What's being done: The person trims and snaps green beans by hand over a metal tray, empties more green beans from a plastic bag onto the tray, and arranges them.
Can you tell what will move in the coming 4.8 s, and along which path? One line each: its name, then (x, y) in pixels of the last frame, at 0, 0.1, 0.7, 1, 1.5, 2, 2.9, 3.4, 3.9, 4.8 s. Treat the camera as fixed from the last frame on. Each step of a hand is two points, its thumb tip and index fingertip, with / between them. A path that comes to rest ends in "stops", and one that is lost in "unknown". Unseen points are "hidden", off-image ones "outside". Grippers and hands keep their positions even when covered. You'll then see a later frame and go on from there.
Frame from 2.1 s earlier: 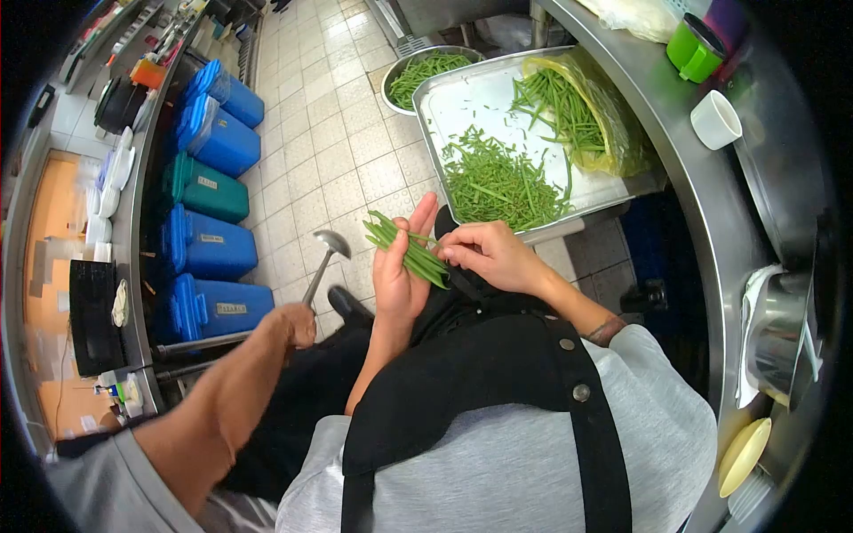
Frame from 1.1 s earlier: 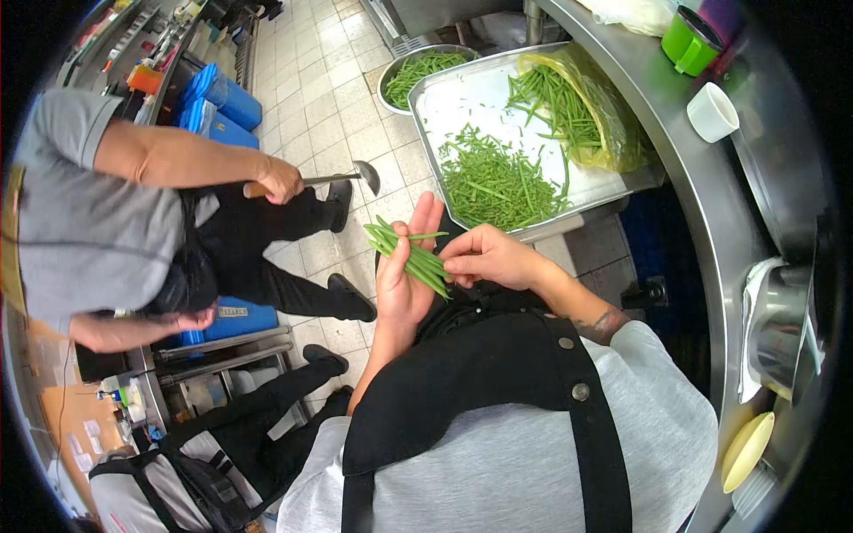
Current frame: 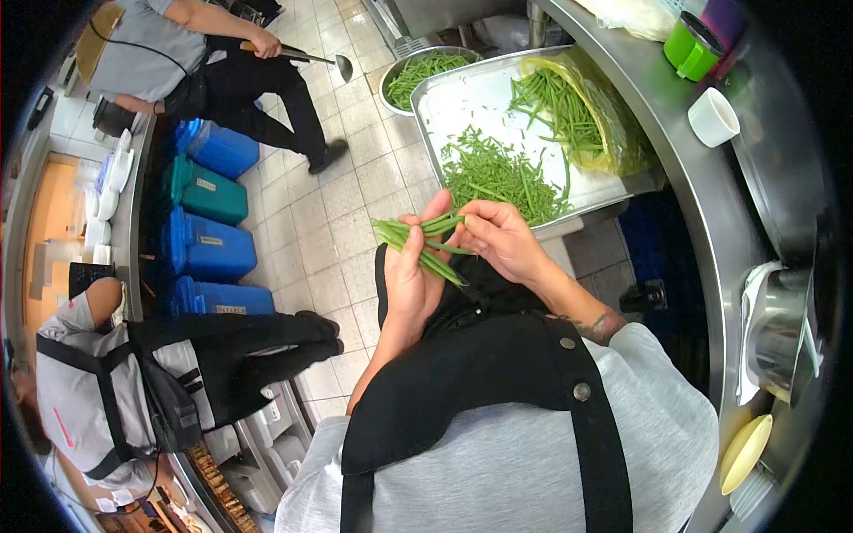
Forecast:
bunch of green beans: (418, 244) (420, 245) (391, 244) (405, 245) (405, 245) (405, 245) (405, 245) (390, 251) stops
left hand: (417, 227)/(420, 222) (418, 227)/(422, 221) (377, 224)/(383, 220) (395, 222)/(402, 218) (398, 226)/(403, 220) (391, 223)/(396, 218) (388, 224)/(399, 218) (371, 235)/(381, 225) stops
right hand: (469, 215)/(457, 222) (475, 211)/(463, 217) (531, 165)/(535, 176) (464, 239)/(451, 252) (450, 253)/(450, 260) (463, 234)/(461, 255) (475, 207)/(472, 222) (441, 266)/(439, 273) (447, 253)/(445, 264) (447, 254)/(443, 264)

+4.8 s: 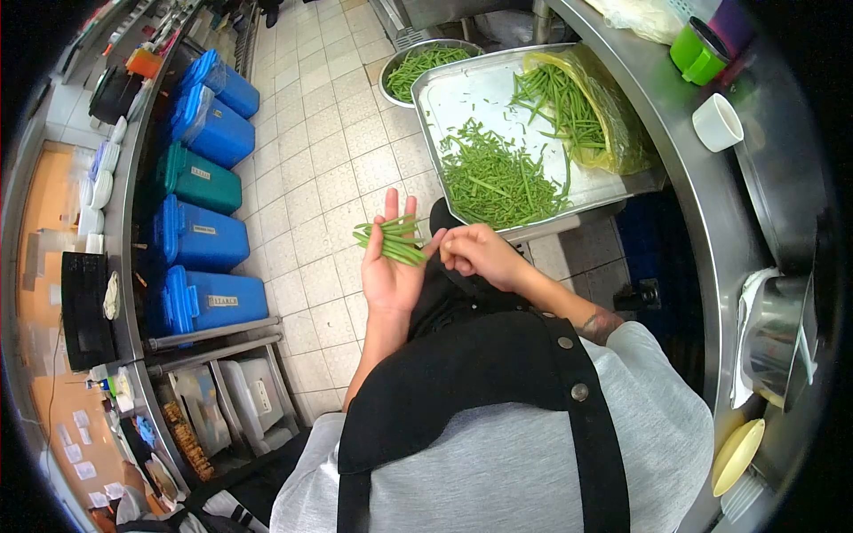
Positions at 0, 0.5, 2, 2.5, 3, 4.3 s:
bunch of green beans: (392, 241) (397, 242) (447, 249) (404, 136) (420, 16) hidden
left hand: (370, 224)/(380, 218) (375, 226)/(389, 216) (476, 278)/(468, 269) (478, 272)/(467, 275) (426, 236)/(438, 243) (433, 218)/(459, 216)
right hand: (446, 249)/(441, 258) (425, 269)/(425, 260) (433, 274)/(414, 256) (389, 122)/(400, 148) (405, 3)/(422, 12) (617, 112)/(623, 109)

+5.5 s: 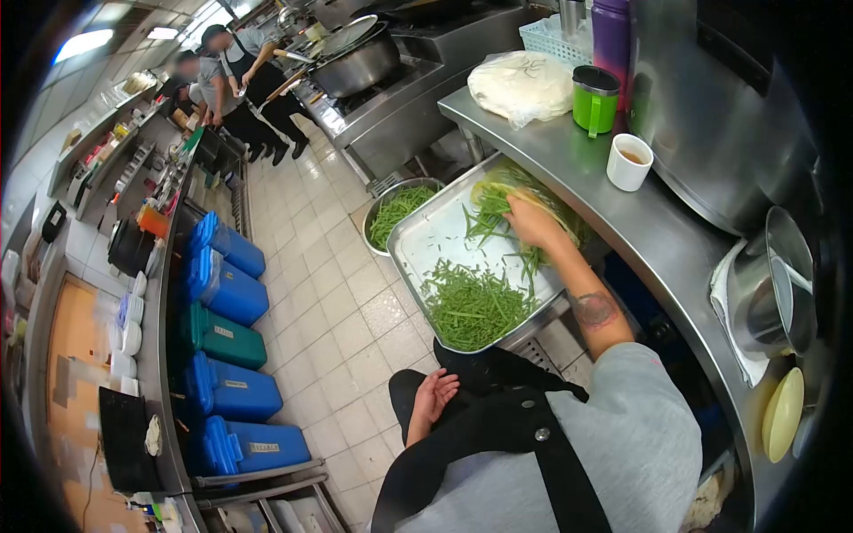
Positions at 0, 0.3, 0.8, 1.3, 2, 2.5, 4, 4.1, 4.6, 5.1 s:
bunch of green beans: (497, 204) (511, 185) (451, 209) (466, 226) (476, 192) (478, 222) (479, 398) (475, 393) (473, 392) (414, 397)
left hand: (434, 374)/(445, 370) (394, 386)/(400, 386) (447, 229)/(450, 212) (425, 200)/(437, 195) (476, 184)/(495, 186) (475, 207)/(488, 209) (504, 406)/(504, 408) (500, 407)/(502, 405) (490, 410)/(498, 392) (416, 391)/(406, 369)
right hand: (507, 216)/(511, 206) (523, 203)/(525, 186) (474, 229)/(469, 203) (496, 244)/(493, 228) (488, 190)/(482, 175) (493, 205)/(491, 210) (437, 396)/(426, 404) (430, 391)/(417, 394) (429, 370)/(410, 377) (423, 396)/(423, 393)

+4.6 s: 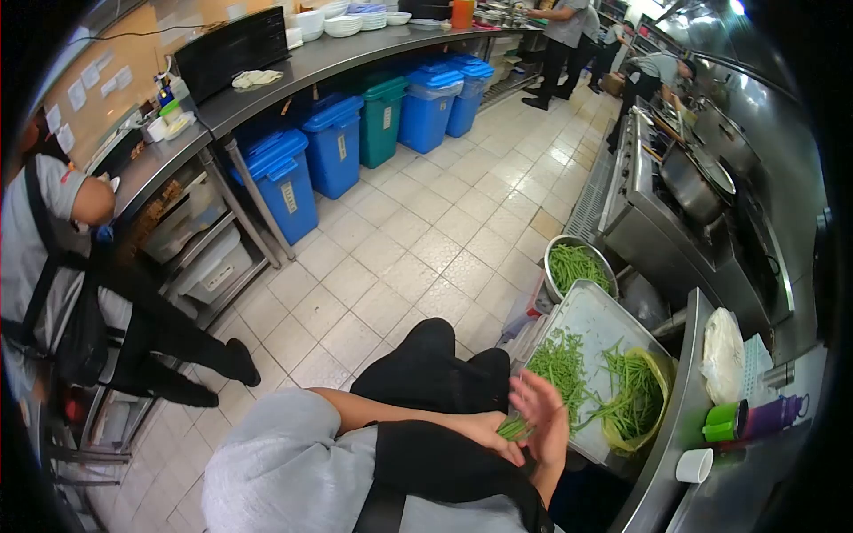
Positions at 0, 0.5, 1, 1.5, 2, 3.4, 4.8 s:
bunch of green beans: (513, 429) (485, 376) (505, 288) (509, 233) (551, 185) (325, 24) (265, 19)
left hand: (504, 452)/(521, 450) (497, 378)/(510, 358) (517, 288)/(528, 285) (528, 236)/(537, 246) (571, 198)/(567, 213) (330, 22)/(325, 25) (270, 16)/(275, 17)
right hand: (569, 403)/(530, 377) (495, 387)/(496, 385) (514, 286)/(516, 281) (583, 314)/(592, 310) (558, 86)/(520, 106) (339, 17)/(340, 19) (272, 16)/(271, 20)

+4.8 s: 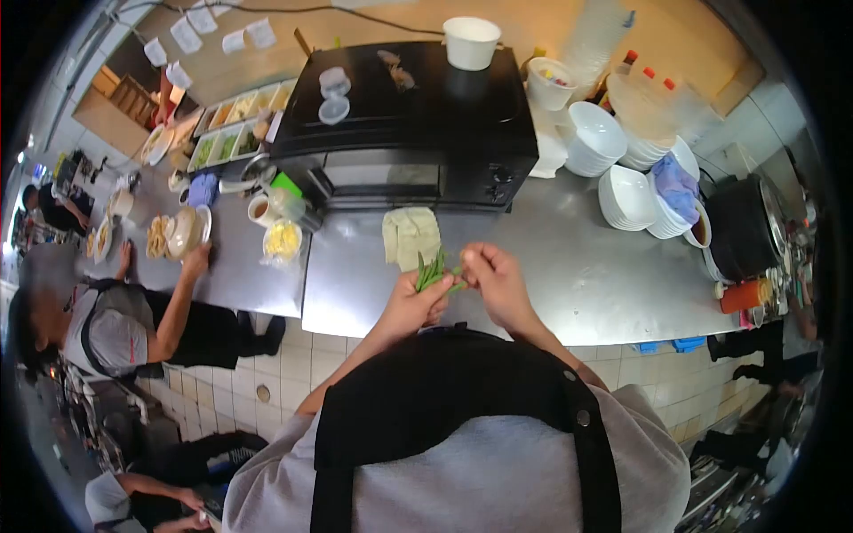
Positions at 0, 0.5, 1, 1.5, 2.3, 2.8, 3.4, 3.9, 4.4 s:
bunch of green beans: (433, 276) (432, 270) (431, 262) (432, 249) (424, 273) (395, 333) (436, 470) (454, 513) outside
left hand: (449, 276)/(456, 284) (437, 265)/(455, 273) (429, 254)/(449, 271) (441, 247)/(449, 259) (434, 278)/(445, 286) (396, 343)/(399, 331) (441, 474)/(436, 469) (458, 518)/(451, 510) outside
right hand: (466, 256)/(459, 259) (454, 248)/(447, 243) (459, 246)/(456, 238) (455, 230)/(452, 231) (445, 249)/(442, 259) (411, 315)/(411, 317) (435, 446)/(436, 446) (451, 501)/(452, 500) outside

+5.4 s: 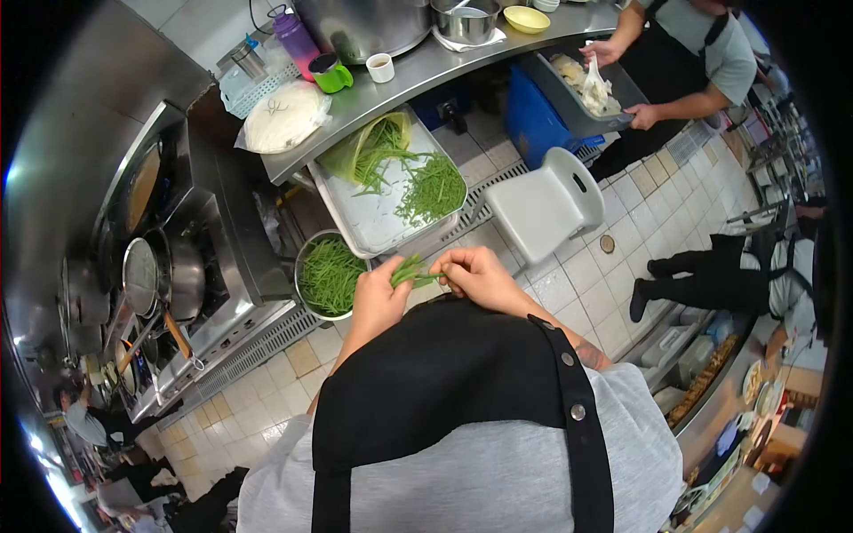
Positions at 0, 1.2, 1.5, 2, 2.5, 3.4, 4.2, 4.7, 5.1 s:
bunch of green beans: (412, 273) (420, 154) (425, 146) (447, 145) (556, 241) (605, 238) (559, 96) (444, 147) (505, 121)
left hand: (411, 277)/(410, 265) (430, 149)/(434, 160) (433, 145)/(436, 152) (449, 153)/(442, 166) (564, 255)/(547, 262) (612, 242)/(602, 246) (565, 90)/(565, 108) (448, 140)/(448, 142) (518, 116)/(510, 130)
right hand: (445, 270)/(435, 275) (436, 137)/(429, 142) (443, 119)/(441, 123) (460, 151)/(457, 151) (570, 266)/(568, 266) (629, 246)/(625, 245) (585, 133)/(574, 130) (505, 36)/(501, 51) (517, 94)/(521, 100)

